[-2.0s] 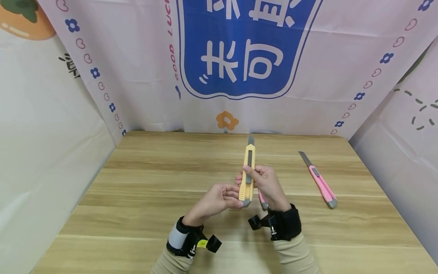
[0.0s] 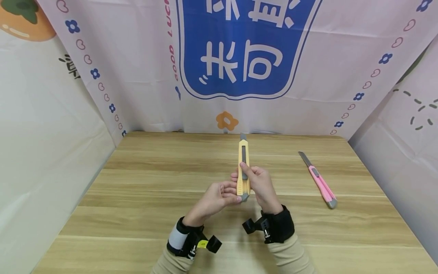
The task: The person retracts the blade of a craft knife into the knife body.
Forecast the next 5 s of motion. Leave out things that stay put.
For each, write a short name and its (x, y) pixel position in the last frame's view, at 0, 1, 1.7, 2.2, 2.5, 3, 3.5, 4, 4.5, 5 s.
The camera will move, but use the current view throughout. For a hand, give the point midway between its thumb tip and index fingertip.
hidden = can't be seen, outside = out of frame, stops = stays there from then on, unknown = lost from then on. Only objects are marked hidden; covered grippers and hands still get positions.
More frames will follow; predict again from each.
yellow craft knife: (244, 170) (242, 170) (242, 169) (241, 169) (241, 169) (241, 168) (244, 165) stops

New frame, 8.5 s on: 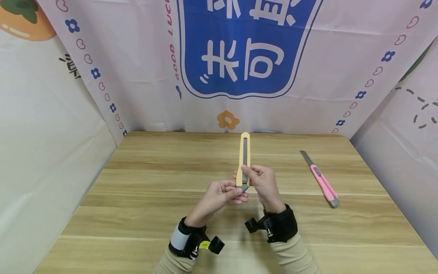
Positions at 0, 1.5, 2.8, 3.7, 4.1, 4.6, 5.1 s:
yellow craft knife: (244, 162) (243, 160) (251, 161) (290, 173) (291, 181) stops
right hand: (234, 166) (232, 167) (244, 169) (284, 181) (288, 191) stops

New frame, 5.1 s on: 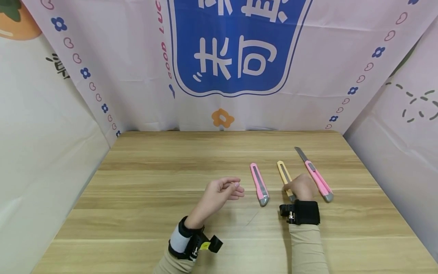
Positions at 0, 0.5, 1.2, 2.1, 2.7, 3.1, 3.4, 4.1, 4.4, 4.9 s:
pink craft knife with extended blade: (318, 178) (318, 178) (318, 178) (320, 179) (325, 175) (321, 163) (310, 153) (273, 144) (251, 146) (231, 154)
left hand: (233, 182) (234, 183) (230, 180) (230, 180) (230, 180) (231, 180) (231, 180) (229, 176) (228, 174) (224, 170)
right hand: (282, 190) (284, 187) (323, 183) (318, 188) (320, 183) (313, 171) (304, 163) (269, 156) (249, 160) (229, 169)

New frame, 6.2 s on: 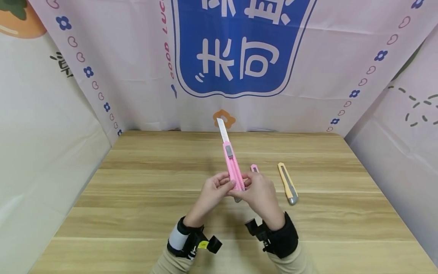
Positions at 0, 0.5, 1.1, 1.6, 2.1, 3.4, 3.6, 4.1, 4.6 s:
pink craft knife with extended blade: (233, 167) (236, 169) (243, 175) (247, 178) stops
left hand: (228, 178) (231, 180) (236, 187) (241, 194) (243, 199) (244, 203) stops
right hand: (227, 184) (239, 166) (237, 160) stops

